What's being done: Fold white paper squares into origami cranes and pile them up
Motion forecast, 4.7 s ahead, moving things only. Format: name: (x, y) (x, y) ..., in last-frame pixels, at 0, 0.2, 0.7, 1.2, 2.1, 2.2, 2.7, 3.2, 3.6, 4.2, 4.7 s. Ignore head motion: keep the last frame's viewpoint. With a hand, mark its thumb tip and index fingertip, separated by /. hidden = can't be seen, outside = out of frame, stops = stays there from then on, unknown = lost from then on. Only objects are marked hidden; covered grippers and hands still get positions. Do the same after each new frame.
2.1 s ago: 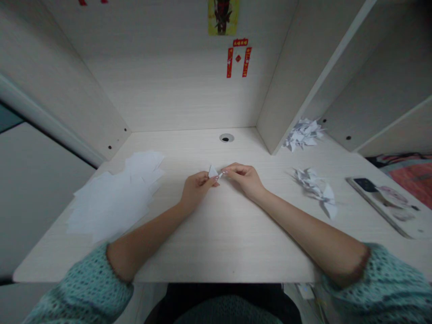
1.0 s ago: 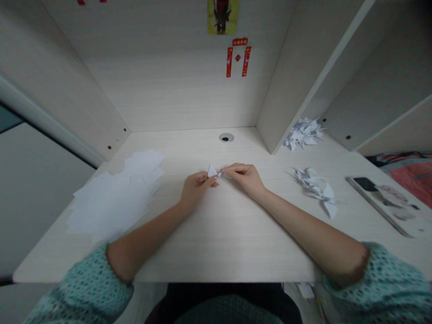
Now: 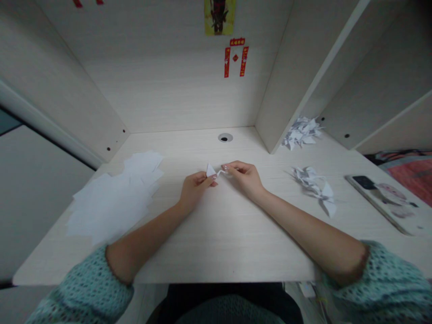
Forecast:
left hand: (217, 177)/(215, 183) (216, 175)/(214, 182) (216, 175)/(214, 183) (217, 176)/(215, 184) (219, 178)/(217, 183) (218, 177)/(216, 184) (218, 181)/(217, 186) (211, 171)/(212, 172) stops
right hand: (224, 168)/(222, 170) (224, 168)/(223, 170) (223, 170)/(223, 175) (224, 169)/(222, 172) (223, 170)/(222, 173) (224, 169)/(222, 170) (218, 178)/(217, 178) (216, 180)/(219, 183) stops

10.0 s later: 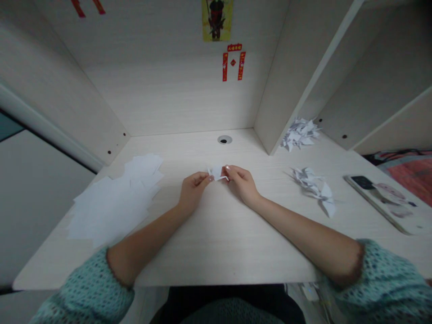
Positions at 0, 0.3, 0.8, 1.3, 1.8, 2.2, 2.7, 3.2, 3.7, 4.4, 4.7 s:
left hand: (214, 178)/(213, 182) (215, 180)/(214, 183) (216, 179)/(218, 184) (217, 179)/(216, 185) (214, 178)/(212, 189) (210, 173)/(209, 186) (207, 172)/(207, 186) (212, 175)/(211, 187) stops

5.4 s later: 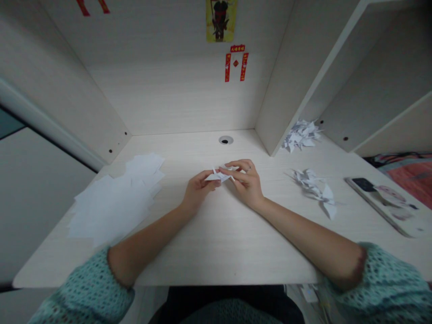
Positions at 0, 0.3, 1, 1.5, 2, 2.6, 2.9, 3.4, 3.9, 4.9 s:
white origami paper crane: (219, 176) (222, 182) (222, 184) (223, 184) (223, 184) (215, 177) stops
left hand: (221, 183)/(219, 173) (220, 185)/(217, 182) (221, 186)/(217, 184) (221, 186)/(218, 185) (220, 186)/(218, 185) (210, 178)/(211, 177) (211, 178)/(212, 177) stops
right hand: (230, 174)/(220, 170) (226, 178)/(219, 172) (227, 178)/(219, 179) (225, 179)/(220, 180) (225, 180)/(219, 180) (216, 181)/(218, 190) (217, 183)/(218, 189) (217, 183)/(218, 188) (215, 187)/(215, 188) (219, 184)/(217, 188)

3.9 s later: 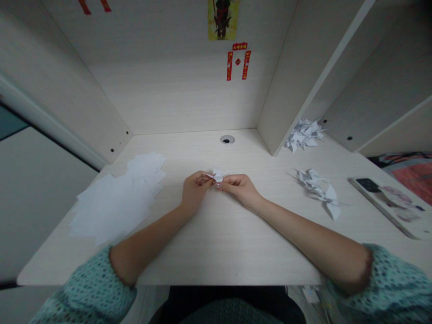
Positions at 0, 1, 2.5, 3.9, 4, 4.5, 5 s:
white origami paper crane: (217, 176) (217, 176) (217, 173) (290, 161) (289, 162) (299, 179) (299, 179)
left hand: (214, 181)/(215, 179) (215, 179)/(213, 180) (212, 173)/(211, 173) stops
right hand: (217, 187)/(216, 187) (220, 183)/(218, 187) (223, 177)/(223, 175) (294, 161)/(296, 162) (295, 163)/(297, 164) (306, 172)/(305, 172) (261, 163)/(255, 164)

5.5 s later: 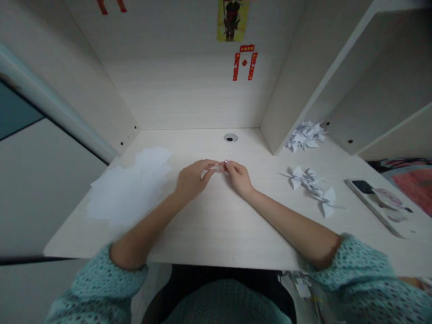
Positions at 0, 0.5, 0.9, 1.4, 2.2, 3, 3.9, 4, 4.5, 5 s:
white paper square with print: hidden (137, 200) (152, 188) (210, 164) (207, 162) (215, 163) (211, 170) stops
left hand: (215, 170)/(217, 164) (151, 210)/(137, 193) (162, 195)/(154, 180) (203, 156)/(211, 159) (192, 156)/(207, 158) (206, 165)/(211, 171) (210, 168)/(207, 162) stops
right hand: (226, 161)/(219, 167) (224, 164)/(218, 170) (222, 165)/(217, 168) (218, 170)/(224, 159) (222, 169)/(215, 162) (223, 163)/(224, 164) (217, 171)/(216, 162) stops

